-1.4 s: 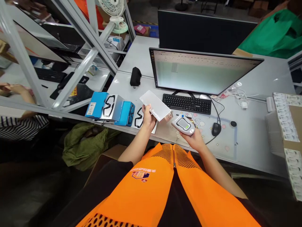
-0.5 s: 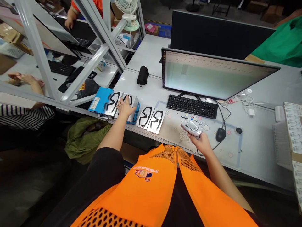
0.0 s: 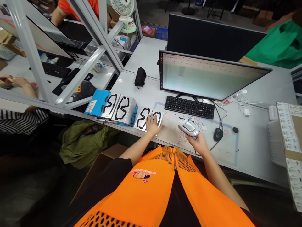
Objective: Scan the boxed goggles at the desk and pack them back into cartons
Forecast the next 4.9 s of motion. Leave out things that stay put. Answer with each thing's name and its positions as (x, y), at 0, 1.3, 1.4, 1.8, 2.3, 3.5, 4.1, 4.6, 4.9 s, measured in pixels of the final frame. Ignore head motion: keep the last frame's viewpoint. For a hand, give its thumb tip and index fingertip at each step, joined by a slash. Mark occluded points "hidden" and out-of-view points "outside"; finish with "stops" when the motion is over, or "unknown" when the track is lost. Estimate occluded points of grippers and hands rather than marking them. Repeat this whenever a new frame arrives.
handheld barcode scanner: hidden hidden hidden (189, 137) (185, 134) (194, 134) (198, 133) (199, 124) (201, 122)
silver goggles box: (143, 118) (162, 116) (165, 116) (164, 111) hidden (141, 119) stops
silver goggles box: (157, 120) (157, 120) (157, 120) (157, 120) (157, 120) (169, 124) (173, 121) (179, 134) (170, 126)
left hand: (163, 125)/(155, 115) (160, 128)/(152, 114) (164, 129)/(155, 114) (163, 110)/(163, 110) unknown

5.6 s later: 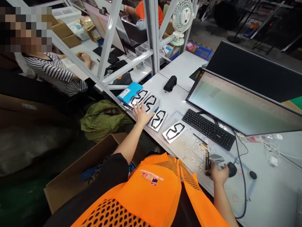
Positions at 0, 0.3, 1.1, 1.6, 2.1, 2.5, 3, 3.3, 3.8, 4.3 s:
handheld barcode scanner: (216, 161) (214, 151) (216, 161) (216, 161) (216, 161) (216, 161) (216, 161) hidden hidden hidden
silver goggles box: (151, 103) (151, 107) (166, 118) (160, 115) (152, 111) (146, 107) stops
silver goggles box: (139, 97) (139, 97) (142, 99) (137, 95) (130, 106) (169, 129) (196, 147) (205, 151) (205, 147) (212, 152)
left hand: (154, 114)/(144, 103) (151, 117)/(145, 108) (143, 106)/(135, 98) (135, 105)/(128, 96) (119, 117)/(130, 114) (154, 141)/(160, 121) (184, 149)/(184, 132) (177, 133)/(185, 131) (181, 135)/(180, 138) (171, 126)/(178, 123)
right hand: (215, 163)/(223, 163) (208, 145)/(214, 143) (167, 117)/(177, 116) (161, 114)/(171, 112) (147, 105)/(153, 104) (176, 141)/(188, 120) (216, 158)/(210, 152) (223, 162)/(239, 157) (230, 160)/(224, 156) (235, 173)/(238, 164)

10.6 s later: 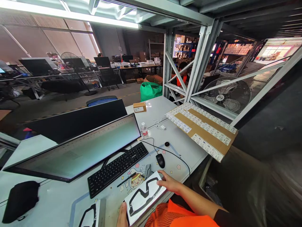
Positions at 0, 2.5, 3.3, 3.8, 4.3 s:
silver goggles box: (145, 197) (146, 199) (148, 195) (151, 190) (146, 206)
left hand: (122, 202)/(124, 202) (125, 203)/(128, 201) (128, 214)/(132, 223) (124, 221)/outside outside
right hand: (156, 184)/(156, 172) (156, 185)/(157, 175) (156, 180)/(156, 171) (158, 177)/(158, 168) (153, 186)/(153, 177)

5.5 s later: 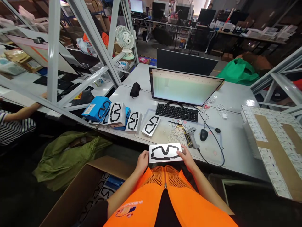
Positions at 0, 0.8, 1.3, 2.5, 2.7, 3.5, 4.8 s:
silver goggles box: (166, 153) (167, 155) (175, 153) (173, 155) (175, 154) (172, 145) (169, 139)
left hand: (151, 150)/(151, 155) (152, 154)/(152, 159) (147, 154)/(147, 160) (146, 156)/(147, 163) (144, 155)/(145, 162) (160, 142)/(157, 147) unknown
right hand: (176, 153)/(177, 144) (178, 154)/(179, 147) (188, 151)/(188, 147) (184, 153)/(185, 149) (188, 152)/(189, 149) (182, 145)/(183, 144) (171, 156)/(175, 141)

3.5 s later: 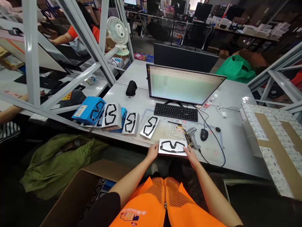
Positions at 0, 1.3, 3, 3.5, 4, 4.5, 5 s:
silver goggles box: (173, 148) (171, 143) (175, 167) (177, 165) (178, 165) (213, 165) (245, 140)
right hand: (183, 147)/(184, 145) (175, 166)/(179, 148) (168, 167)/(164, 165) (169, 164)/(165, 161) (187, 166)/(186, 161) (219, 167)/(218, 161) (235, 146)/(245, 145)

